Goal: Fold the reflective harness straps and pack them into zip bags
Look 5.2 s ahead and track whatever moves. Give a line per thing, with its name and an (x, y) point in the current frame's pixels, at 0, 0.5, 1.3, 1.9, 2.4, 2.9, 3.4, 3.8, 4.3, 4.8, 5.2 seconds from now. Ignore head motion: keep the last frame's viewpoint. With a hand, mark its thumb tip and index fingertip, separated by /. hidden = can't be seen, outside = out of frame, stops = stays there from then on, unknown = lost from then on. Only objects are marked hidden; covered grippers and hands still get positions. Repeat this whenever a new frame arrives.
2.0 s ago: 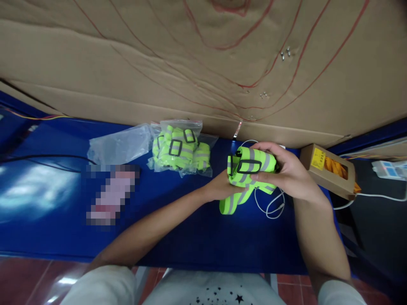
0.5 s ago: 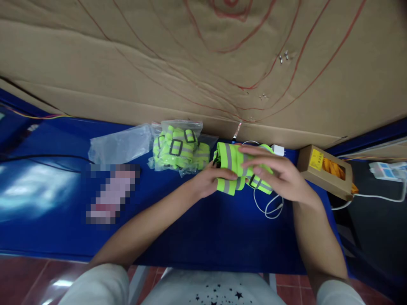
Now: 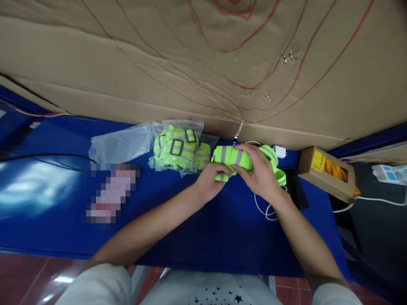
neon yellow reflective harness: (231, 159) (229, 160) (240, 214) (244, 218) (240, 215) (278, 241) (285, 251) (256, 241) (245, 242) (243, 235) (241, 235)
clear zip bag: (122, 144) (122, 144) (122, 144) (124, 148) (99, 142) (219, 219) (215, 220) (204, 216) (201, 222) (196, 220) (196, 221)
right hand: (237, 164)/(237, 147) (232, 184)/(225, 176) (245, 207)/(243, 188) (245, 204)/(240, 194) (242, 204)/(236, 195) (279, 235)/(278, 215) (286, 242)/(282, 223) (250, 238)/(252, 217) (240, 232)/(244, 220) (240, 225)/(240, 214) (245, 229)/(237, 216)

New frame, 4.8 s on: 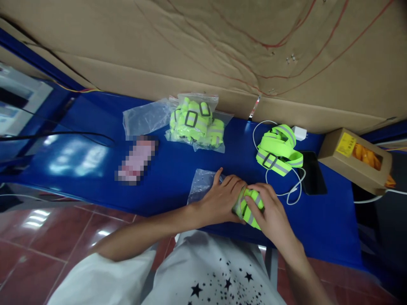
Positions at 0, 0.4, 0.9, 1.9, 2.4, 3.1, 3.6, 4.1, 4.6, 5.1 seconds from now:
neon yellow reflective harness: (251, 208) (248, 207) (253, 196) (213, 176) (215, 194) (214, 188) (216, 202) (213, 205) (210, 197) (213, 197)
clear zip bag: (207, 190) (205, 190) (210, 179) (211, 177) (225, 184) (217, 175) (221, 191) (219, 192) (214, 182) (217, 183)
left hand: (249, 224)/(249, 187) (249, 222)/(248, 187) (255, 205)/(255, 177) (255, 202)/(252, 180) (236, 198)/(246, 161) (228, 159)/(231, 154) (239, 181)/(239, 183) (240, 181)/(239, 190) (233, 169)/(231, 172) (231, 163)/(230, 168)
right hand: (248, 198)/(248, 189) (253, 203)/(246, 190) (252, 187)/(255, 183) (239, 197)/(237, 187) (244, 181)/(237, 169) (251, 176)/(252, 185) (238, 179)/(243, 183) (237, 186)/(236, 179) (247, 177)/(242, 171) (242, 185)/(244, 187)

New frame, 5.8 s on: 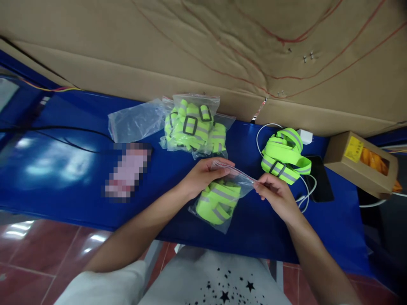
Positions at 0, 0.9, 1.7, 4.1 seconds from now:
neon yellow reflective harness: (218, 202) (221, 204) (221, 210) (238, 189)
clear zip bag: (221, 197) (223, 199) (223, 206) (237, 182)
left hand: (233, 172)/(233, 167) (235, 174)/(236, 170) (240, 179)/(237, 174) (234, 175)/(233, 175)
right hand: (254, 184)/(258, 190) (253, 181)/(255, 187) (247, 182)/(247, 188) (249, 178)/(245, 180)

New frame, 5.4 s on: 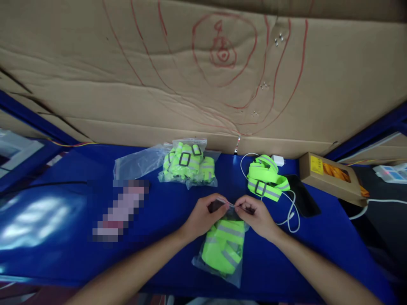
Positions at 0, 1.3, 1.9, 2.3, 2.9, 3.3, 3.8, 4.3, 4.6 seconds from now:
neon yellow reflective harness: (224, 246) (225, 239) (222, 232) (229, 233) (231, 237) (231, 244) (231, 249) (231, 253) (231, 255)
clear zip bag: (224, 242) (225, 234) (223, 226) (229, 227) (230, 231) (231, 238) (231, 245) (231, 250) (230, 253)
left hand: (230, 207)/(228, 208) (221, 191)/(229, 193) (219, 191)/(219, 192) (221, 194)/(219, 195) (223, 198)/(222, 200) (230, 208)/(228, 208) (231, 212)/(230, 213) (232, 214)/(231, 216) (230, 216)/(231, 219)
right hand: (234, 208)/(235, 211) (241, 198)/(238, 201) (242, 198)/(242, 201) (246, 195)/(246, 201) (244, 200)/(245, 204) (240, 207)/(241, 209) (237, 210)/(237, 212) (236, 215)/(235, 217) (235, 216)/(234, 218)

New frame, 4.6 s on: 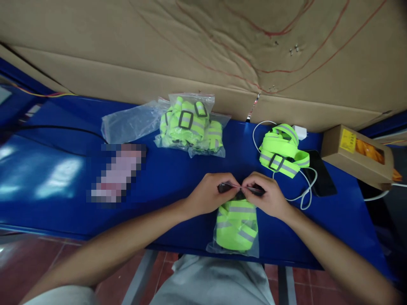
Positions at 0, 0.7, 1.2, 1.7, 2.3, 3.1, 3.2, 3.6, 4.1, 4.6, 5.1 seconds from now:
neon yellow reflective harness: (236, 225) (231, 203) (235, 158) (233, 128) stops
clear zip bag: (236, 223) (230, 198) (237, 152) (233, 123) stops
neon yellow reflective harness: (282, 151) (282, 151) (282, 151) (282, 151) (286, 143) (235, 176) (238, 180) (231, 185) (193, 156) (210, 168) (204, 180)
left hand: (239, 189)/(239, 192) (233, 163)/(236, 164) (241, 171)/(225, 120) (244, 152)/(249, 135) (279, 153)/(292, 133) (234, 178)/(237, 170) (236, 181)/(237, 168) (229, 171)/(231, 165) (183, 141)/(186, 136) (201, 161)/(166, 120) (216, 221)/(226, 206)
right hand: (244, 189)/(243, 191) (255, 172)/(252, 177) (276, 166)/(264, 159) (246, 189)/(239, 185) (240, 197)/(233, 194) (238, 220)/(241, 181) (236, 226)/(233, 187) (233, 234)/(224, 213) (229, 231)/(219, 219) (238, 211)/(222, 197) (237, 214)/(228, 194)

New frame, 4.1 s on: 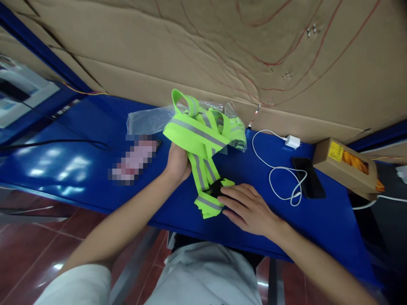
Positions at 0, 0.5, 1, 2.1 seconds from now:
neon yellow reflective harness: (200, 148) (213, 161) (206, 174) (205, 184)
left hand: (196, 132)/(198, 131) (208, 150)/(187, 115) (213, 208)/(223, 196) (220, 223)/(218, 211)
right hand: (224, 215)/(216, 202) (233, 201)/(221, 187) (232, 205)/(226, 185) (234, 213)/(221, 201)

